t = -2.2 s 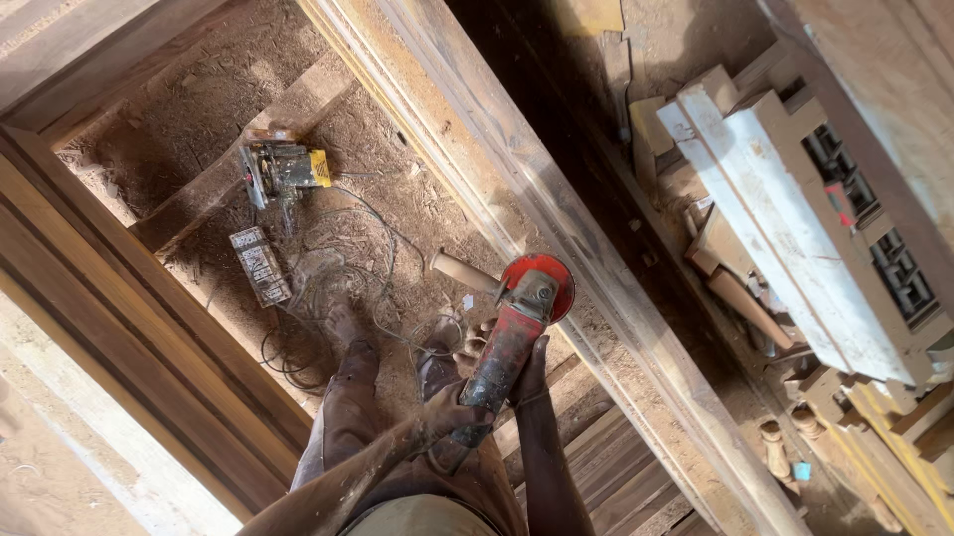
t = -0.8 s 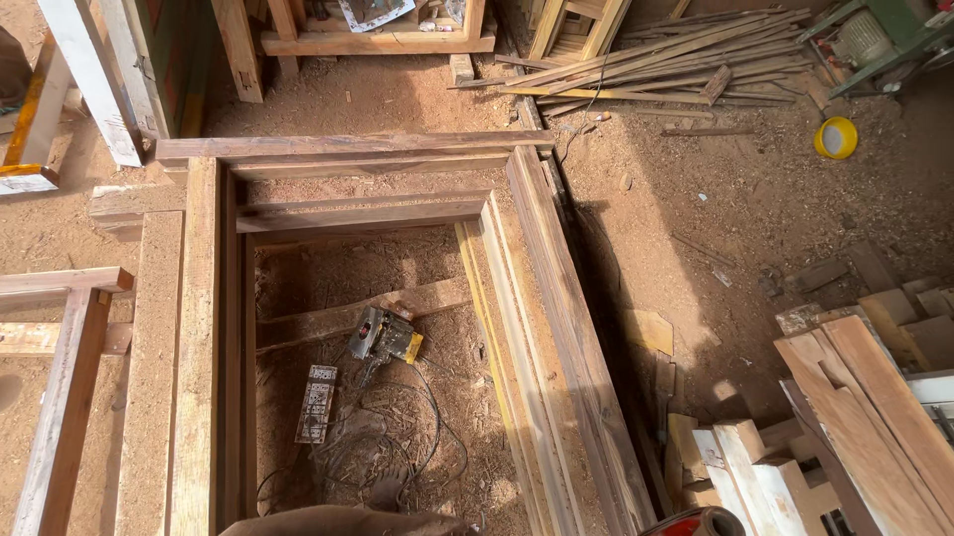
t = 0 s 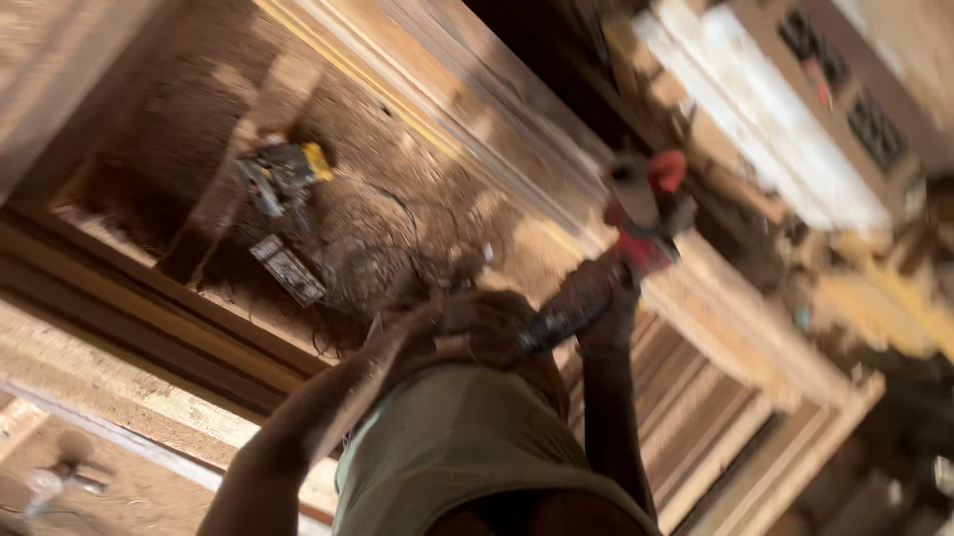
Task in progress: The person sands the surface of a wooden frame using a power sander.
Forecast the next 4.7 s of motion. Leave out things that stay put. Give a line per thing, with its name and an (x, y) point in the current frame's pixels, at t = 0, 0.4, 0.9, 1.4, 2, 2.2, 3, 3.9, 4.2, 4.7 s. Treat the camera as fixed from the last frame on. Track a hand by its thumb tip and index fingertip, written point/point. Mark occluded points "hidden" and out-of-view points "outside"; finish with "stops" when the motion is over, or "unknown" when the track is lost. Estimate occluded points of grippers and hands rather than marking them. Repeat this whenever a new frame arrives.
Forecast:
red angle grinder sander: (626, 261) (633, 264) (664, 249) (603, 196) (414, 45) (436, 69) (540, 132) (597, 213) (609, 214) (409, 26)
left hand: (480, 312)/(477, 287) (574, 325)/(566, 295) (616, 298)/(610, 293) (555, 247)/(553, 240) (407, 121)/(408, 137) (433, 146)/(427, 144) (494, 186)/(491, 184) (565, 255)/(557, 256) (567, 245)/(561, 240) (369, 90)/(367, 87)
right hand: (617, 279)/(605, 271) (622, 264)/(618, 263) (651, 247)/(647, 254) (589, 189)/(590, 196) (397, 53)/(419, 60) (418, 82)/(449, 81) (512, 133)/(527, 140) (568, 210)/(574, 218) (580, 219)/(575, 224) (373, 21)/(391, 27)

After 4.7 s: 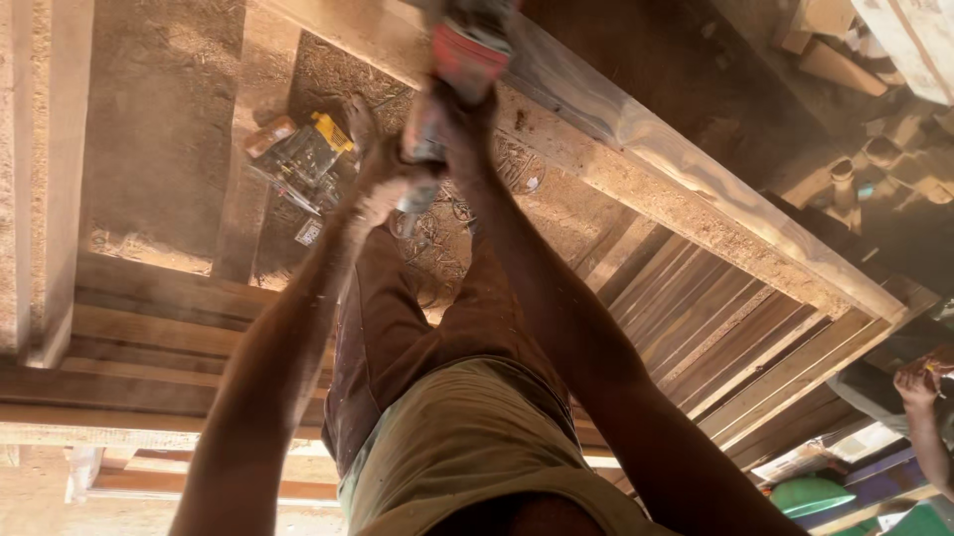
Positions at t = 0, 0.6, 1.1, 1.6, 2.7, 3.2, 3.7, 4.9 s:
red angle grinder sander: (467, 63) (553, 147) (499, 75) (269, 25) (226, 26) (674, 205) (604, 130) outside
left hand: (431, 166)/(419, 140) (530, 238)/(521, 231) (470, 200)/(465, 174) (320, 83)/(287, 52) (276, 88)/(257, 67) (619, 278)/(612, 260) (548, 216)/(536, 194) (348, 118)/(342, 100)
right hand: (425, 83)/(443, 66) (530, 169)/(538, 159) (466, 107)/(472, 100) outside outside (648, 215)/(648, 205) (573, 137)/(575, 133) outside

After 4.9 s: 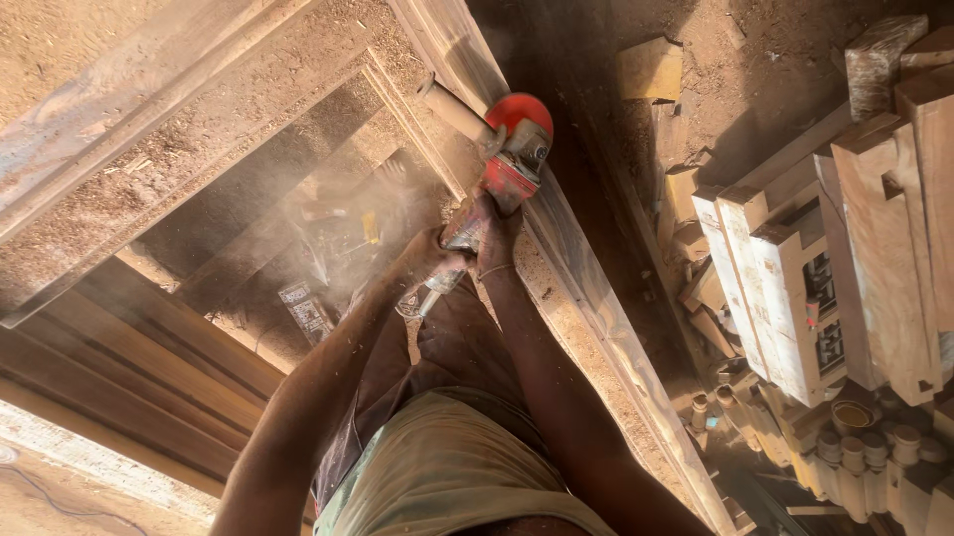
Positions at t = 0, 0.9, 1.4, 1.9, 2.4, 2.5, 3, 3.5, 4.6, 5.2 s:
red angle grinder sander: (507, 182) outside outside outside outside outside (471, 146) (461, 61) (427, 4) outside
left hand: (466, 261)/(460, 245) (398, 63)/(351, 65) (409, 83)/(370, 77) (423, 69)/(403, 64) (412, 90)/(413, 88) (428, 84)/(424, 77) (473, 231)/(470, 211) (474, 182)/(460, 165) (475, 132)/(475, 129) (470, 75)/(467, 66)
right hand: (474, 189)/(488, 180) outside outside outside (358, 10)/(371, 5) outside (447, 156)/(458, 142) (432, 86)/(436, 81) (430, 54)/(422, 51) outside

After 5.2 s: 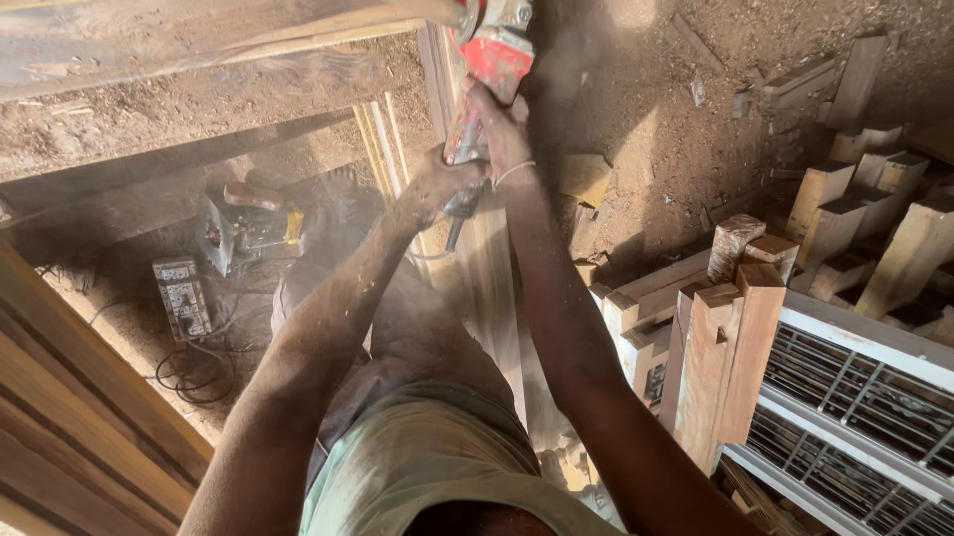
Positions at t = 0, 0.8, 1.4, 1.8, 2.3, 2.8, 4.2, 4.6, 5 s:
red angle grinder sander: (495, 65) (409, 46) (495, 39) (275, 95) (521, 27) (151, 108) (108, 122) (513, 33) (362, 26)
left hand: (484, 178)/(480, 164) (423, 164)/(418, 152) (488, 158)/(472, 140) (345, 203)/(339, 193) (507, 142)/(496, 117) (245, 209)/(240, 192) (220, 218)/(225, 210) (494, 150)/(469, 125) (382, 160)/(375, 140)
right hand: (470, 92)/(473, 83) (383, 78)/(401, 60) (471, 65)/(480, 62) (266, 135)/(289, 96) (496, 52)/(504, 52) (142, 160)/(169, 123) (100, 174)/(139, 118) (488, 58)/(493, 55) (337, 60)/(354, 51)

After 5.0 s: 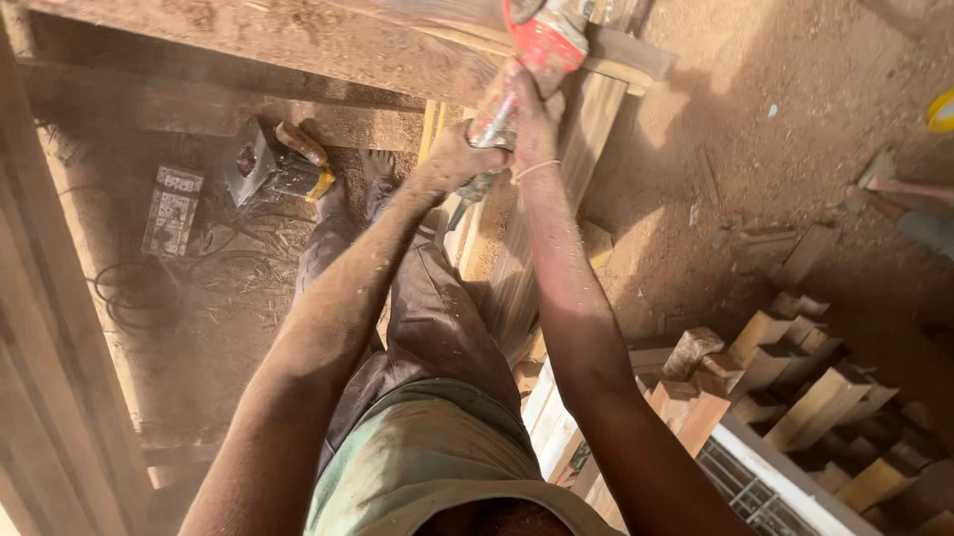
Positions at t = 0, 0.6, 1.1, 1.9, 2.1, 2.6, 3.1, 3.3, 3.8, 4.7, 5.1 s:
red angle grinder sander: (543, 57) (176, 8) (484, 93) (500, 102) (590, 115) (478, 78) (574, 107) (617, 127) (636, 116) outside (196, 16)
left hand: (503, 167)/(496, 148) (255, 146)/(260, 128) (453, 202)/(450, 182) (488, 203)/(480, 194) (552, 206)/(543, 191) (456, 192)/(456, 183) (537, 201)/(524, 184) (561, 212)/(550, 198) (581, 195)/(570, 181) outside (228, 154)/(246, 133)
right hand: (514, 74)/(518, 71) (161, 58)/(209, 55) (456, 114)/(454, 115) (470, 120)/(479, 107) (572, 130)/(570, 133) (456, 100)/(450, 109) (555, 116)/(560, 122) (597, 140)/(595, 144) (614, 127)/(606, 130) outside (164, 36)/(188, 41)

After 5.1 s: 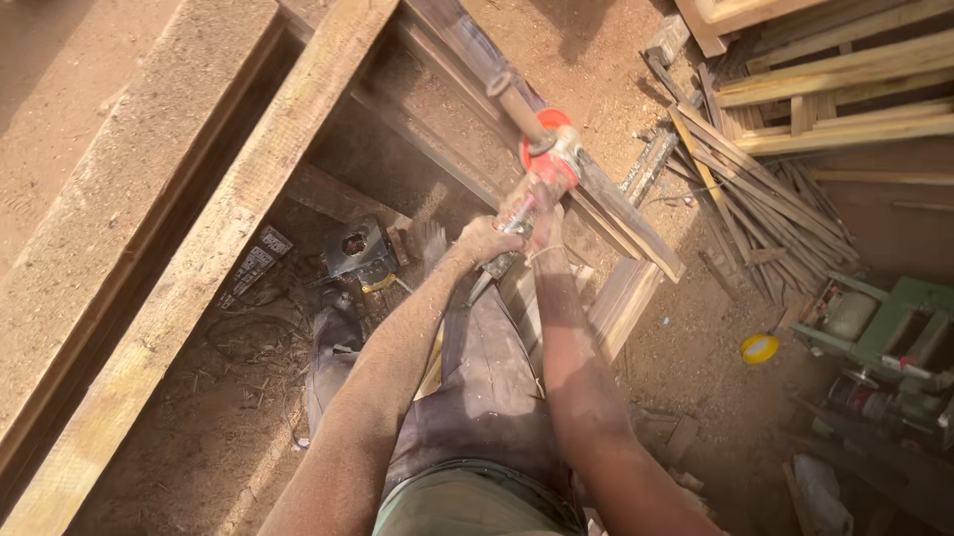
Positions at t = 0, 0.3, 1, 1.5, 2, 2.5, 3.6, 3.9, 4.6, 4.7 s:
red angle grinder sander: (546, 176) (468, 73) (535, 154) (317, 16) (559, 169) (395, 44) (381, 60) (447, 58) (390, 93) (389, 93)
left hand: (516, 241)/(505, 232) (445, 170)/(432, 160) (512, 223)/(497, 211) (371, 70)/(354, 65) (525, 240)/(507, 228) (429, 130)/(416, 121) (420, 124)/(409, 119) (463, 148)/(448, 138) (439, 170)/(426, 159) (441, 172)/(428, 160)
right hand: (532, 178)/(520, 181) (450, 94)/(447, 99) (516, 154)/(510, 161) outside (543, 167)/(537, 165) (377, 57)/(399, 47) (375, 46)/(398, 35) (425, 75)/(426, 76) (375, 111)/(386, 96) (380, 117)/(387, 100)

